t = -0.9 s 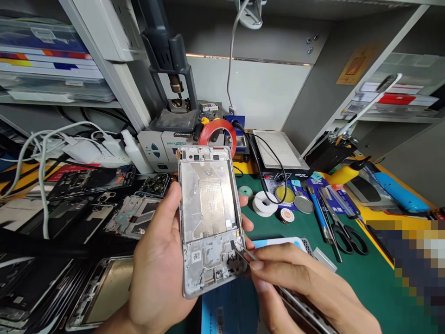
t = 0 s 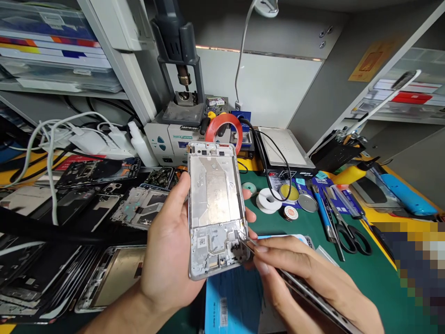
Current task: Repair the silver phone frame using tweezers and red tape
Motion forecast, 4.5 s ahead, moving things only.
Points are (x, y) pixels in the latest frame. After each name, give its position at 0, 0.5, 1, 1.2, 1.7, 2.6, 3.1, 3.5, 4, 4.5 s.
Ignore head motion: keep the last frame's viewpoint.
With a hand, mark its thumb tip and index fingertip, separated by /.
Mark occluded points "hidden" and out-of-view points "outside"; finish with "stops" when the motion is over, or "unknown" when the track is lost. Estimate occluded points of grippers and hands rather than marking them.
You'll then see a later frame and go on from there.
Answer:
left hand: (192, 175)/(241, 179) (185, 176)/(245, 181) (185, 174)/(243, 180) (185, 173)/(242, 176) (191, 175)/(248, 185) (188, 175)/(243, 179) (186, 174)/(250, 186) (187, 176)/(247, 184) (187, 174)/(248, 185) (187, 175)/(244, 178)
right hand: (264, 264)/(254, 255) (265, 260)/(253, 253) (264, 258)/(257, 253) (264, 258)/(258, 255) (266, 265)/(256, 263) (259, 260)/(253, 253) (263, 263)/(256, 262) (266, 267)/(258, 263) (262, 267)/(257, 264) (261, 258)/(256, 256)

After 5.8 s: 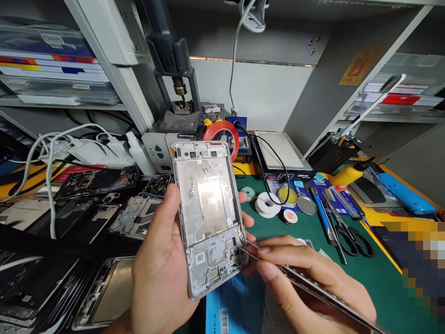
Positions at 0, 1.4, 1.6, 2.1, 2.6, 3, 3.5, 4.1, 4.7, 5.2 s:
metal tweezers: (311, 288) (308, 285) (309, 286) (301, 294) (293, 297) (306, 285) (303, 293) (293, 296) (303, 286) (307, 292)
left hand: (180, 182)/(238, 183) (185, 186)/(238, 186) (186, 186)/(240, 187) (188, 185)/(239, 188) (188, 184)/(237, 185) (188, 183)/(239, 186) (191, 187)/(239, 188) (190, 186)/(240, 188) stops
right hand: (264, 260)/(262, 263) (261, 263)/(256, 258) (263, 262)/(259, 261) (262, 271)/(256, 270) (259, 272)/(252, 264) (257, 262)/(252, 256) (260, 269)/(257, 269) (262, 277)/(254, 270) (261, 266)/(254, 260) (259, 264)/(258, 264)

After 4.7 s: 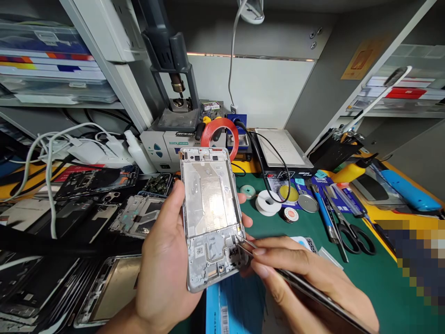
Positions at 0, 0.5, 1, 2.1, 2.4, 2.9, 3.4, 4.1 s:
metal tweezers: (303, 286) (307, 292) (298, 294) (312, 286) (313, 289) (302, 290) (303, 285) (318, 268)
left hand: (188, 185)/(237, 185) (186, 183)/(239, 186) (187, 184)/(241, 187) (187, 184)/(236, 182) (186, 184)/(237, 186) (184, 185)/(234, 184) (186, 185)/(232, 180) (184, 189)/(224, 180)
right hand: (261, 265)/(253, 259) (259, 263)/(257, 263) (258, 274)/(254, 269) (260, 261)/(258, 258) (262, 265)/(258, 265) (257, 267)/(253, 264) (259, 262)/(251, 259) (261, 252)/(257, 251)

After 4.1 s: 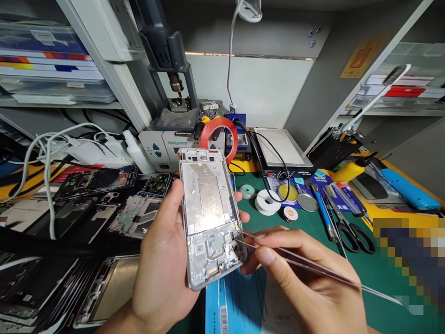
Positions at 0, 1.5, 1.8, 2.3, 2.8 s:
metal tweezers: (316, 267) (322, 262) (321, 262) (288, 231) (279, 230)
left hand: (182, 188)/(222, 179) (195, 182)/(250, 198) (196, 185)/(251, 199) (198, 182)/(248, 196) (199, 185)/(237, 187)
right hand: (260, 251)/(256, 251) (261, 267)/(255, 254) (260, 262)/(255, 258) (260, 234)/(255, 237) (258, 225)/(261, 243)

